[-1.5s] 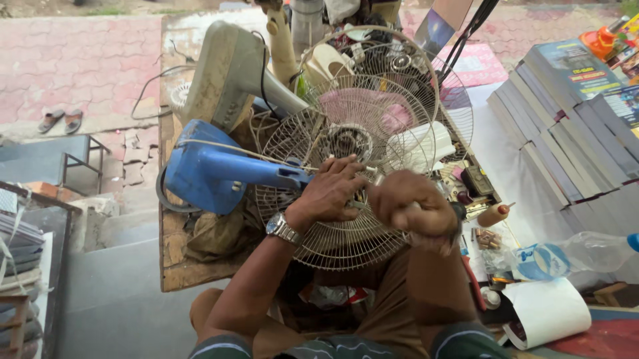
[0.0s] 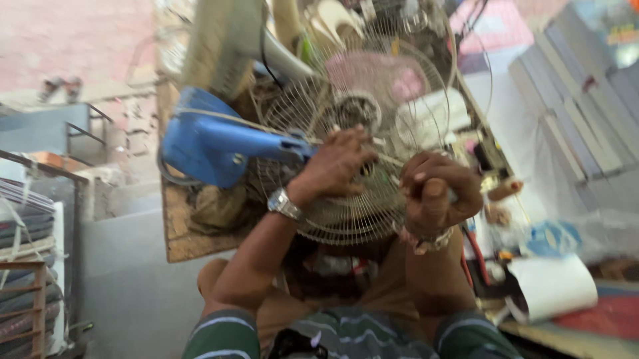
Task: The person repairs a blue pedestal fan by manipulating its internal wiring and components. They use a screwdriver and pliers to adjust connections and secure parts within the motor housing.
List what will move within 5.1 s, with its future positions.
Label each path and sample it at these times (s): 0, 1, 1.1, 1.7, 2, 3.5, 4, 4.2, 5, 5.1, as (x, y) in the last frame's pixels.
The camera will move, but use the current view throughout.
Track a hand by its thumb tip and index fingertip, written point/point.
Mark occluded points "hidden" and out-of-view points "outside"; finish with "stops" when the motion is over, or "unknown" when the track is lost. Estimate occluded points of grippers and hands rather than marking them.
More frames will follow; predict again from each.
orange-handled screwdriver: (419, 187) (431, 181) (431, 181) (396, 167) (440, 182) (396, 176) (411, 184) (399, 181) (403, 183) (405, 179)
right hand: (439, 185)/(424, 173) (422, 189)/(411, 187) (421, 190)/(411, 188) (379, 174)/(381, 180) (446, 191)/(424, 191) (428, 181)/(416, 170) (409, 193)/(400, 177) (409, 189)/(396, 175) (414, 194)/(398, 184) (413, 181)/(404, 173)

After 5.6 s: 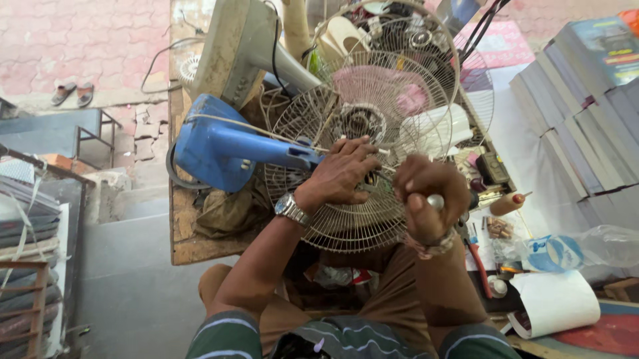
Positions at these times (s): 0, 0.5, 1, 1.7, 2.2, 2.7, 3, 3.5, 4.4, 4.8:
orange-handled screwdriver: (421, 195) (421, 197) (406, 188) (418, 196) (420, 190) (410, 180) (410, 190) (417, 180) (440, 200) (444, 208)
left hand: (367, 198)/(377, 168) (365, 198)/(377, 168) (364, 196)/(377, 167) (365, 195)/(375, 169) (366, 197)/(377, 168) (383, 193)/(389, 153) (381, 195)/(375, 176) (382, 176)/(381, 149) (379, 182)/(381, 167) (378, 178)/(370, 178)
right hand: (417, 196)/(412, 186) (426, 203)/(414, 181) (428, 189)/(413, 179) (422, 195)/(416, 178) (415, 180)/(407, 172) (406, 174)/(405, 164) (405, 181)/(395, 175) (408, 177)/(405, 169) (455, 191)/(441, 193) (455, 205)/(443, 207)

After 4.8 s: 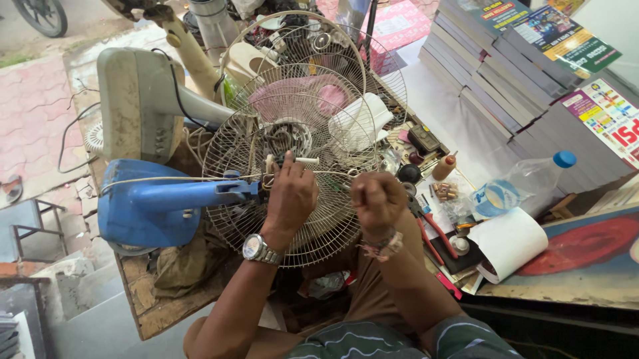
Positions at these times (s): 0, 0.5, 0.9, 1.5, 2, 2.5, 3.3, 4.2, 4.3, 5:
orange-handled screwdriver: (359, 189) (404, 191) (425, 186) (447, 206) (451, 197) (432, 218) stops
left hand: (312, 179)/(305, 181) (317, 177)/(306, 177) (313, 179)/(308, 171) (314, 173)/(307, 174) (312, 176)/(307, 171) (310, 176)/(304, 178) (308, 180)/(301, 178) (309, 180)/(300, 176) (309, 175)/(301, 176) (338, 245)/(337, 233)
right hand: (375, 182)/(367, 187) (443, 185)/(428, 193) (460, 181)/(452, 181) (480, 195)/(496, 193) (492, 200)/(493, 202) (436, 227)/(441, 219) (363, 223)/(362, 218) (364, 225)/(363, 220) (365, 227)/(363, 220) (347, 246)/(343, 229)

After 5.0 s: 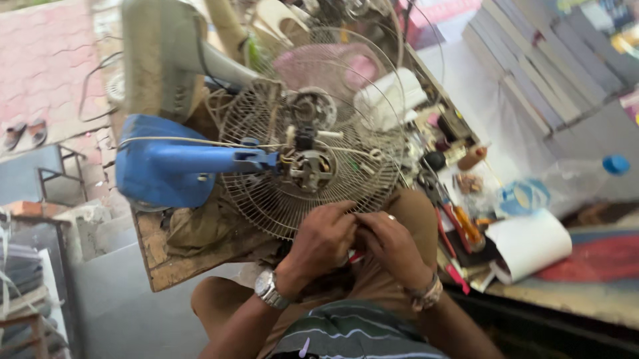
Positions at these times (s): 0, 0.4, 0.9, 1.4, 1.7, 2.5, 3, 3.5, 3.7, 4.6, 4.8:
orange-handled screwdriver: (459, 213) (459, 213) (459, 213) (459, 213) (459, 213) (467, 215) (465, 207) (369, 220) (368, 224) (355, 220) (356, 215)
blue fan with motor and wire guard: (252, 160) (252, 160) (252, 160) (238, 160) (236, 161) (246, 155) (242, 154) stops
left hand: (353, 230)/(353, 218) (345, 222)/(340, 201) (325, 193)/(286, 169) (313, 199)/(302, 145) (304, 194)/(308, 146) (306, 194)/(322, 144) (313, 191)/(317, 140) (312, 191)/(313, 140) stops
right hand: (362, 232)/(359, 214) (419, 189)/(426, 174) (355, 182)/(354, 171) (346, 188)/(343, 178) (345, 189)/(343, 179) (420, 171)/(426, 162) (462, 212)/(470, 196) (369, 232)/(370, 215) (366, 232)/(368, 218) (352, 232)/(351, 213) (359, 231)/(357, 211)

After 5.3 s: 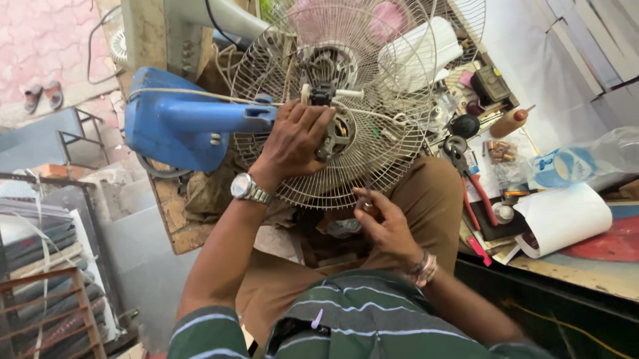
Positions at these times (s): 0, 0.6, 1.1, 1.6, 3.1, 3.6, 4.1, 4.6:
orange-handled screwdriver: (367, 195) (377, 207) (399, 172) (409, 144) (388, 169) (405, 183) (406, 183) (396, 184)
left hand: (331, 158)/(333, 105) (331, 158)/(330, 106) (330, 160)/(330, 106) (332, 160)/(331, 109) (330, 159)/(325, 109) (328, 167)/(335, 121) (335, 163)/(327, 116) (337, 162)/(325, 111)
right hand: (357, 212)/(356, 187) (372, 231)/(374, 205) (405, 187)/(403, 169) (423, 155)/(406, 137) (398, 179)/(391, 162) (410, 194)/(408, 182) (412, 194)/(405, 184) (398, 201)/(400, 178)

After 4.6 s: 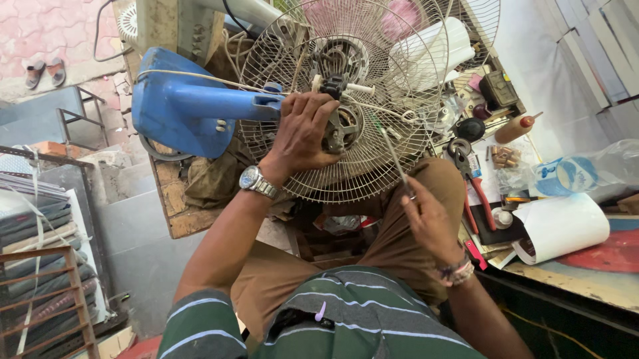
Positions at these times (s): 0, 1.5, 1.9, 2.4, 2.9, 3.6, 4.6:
orange-handled screwdriver: (403, 177) (376, 177) (375, 179) (490, 171) (498, 189) (480, 194) (480, 194)
blue fan with motor and wire guard: (264, 107) (265, 107) (263, 104) (264, 103) (281, 106) (251, 103) (257, 102)
left hand: (345, 153)/(337, 100) (334, 154)/(336, 101) (337, 158)/(335, 98) (329, 151)/(335, 101) (312, 140)/(311, 101) (309, 115)/(307, 109) (305, 123)/(313, 108)
right hand: (403, 196)/(407, 173) (380, 203)/(379, 175) (386, 208)/(380, 181) (477, 188)/(495, 166) (488, 206)/(501, 187) (321, 156)/(326, 90) (317, 143)/(325, 95)

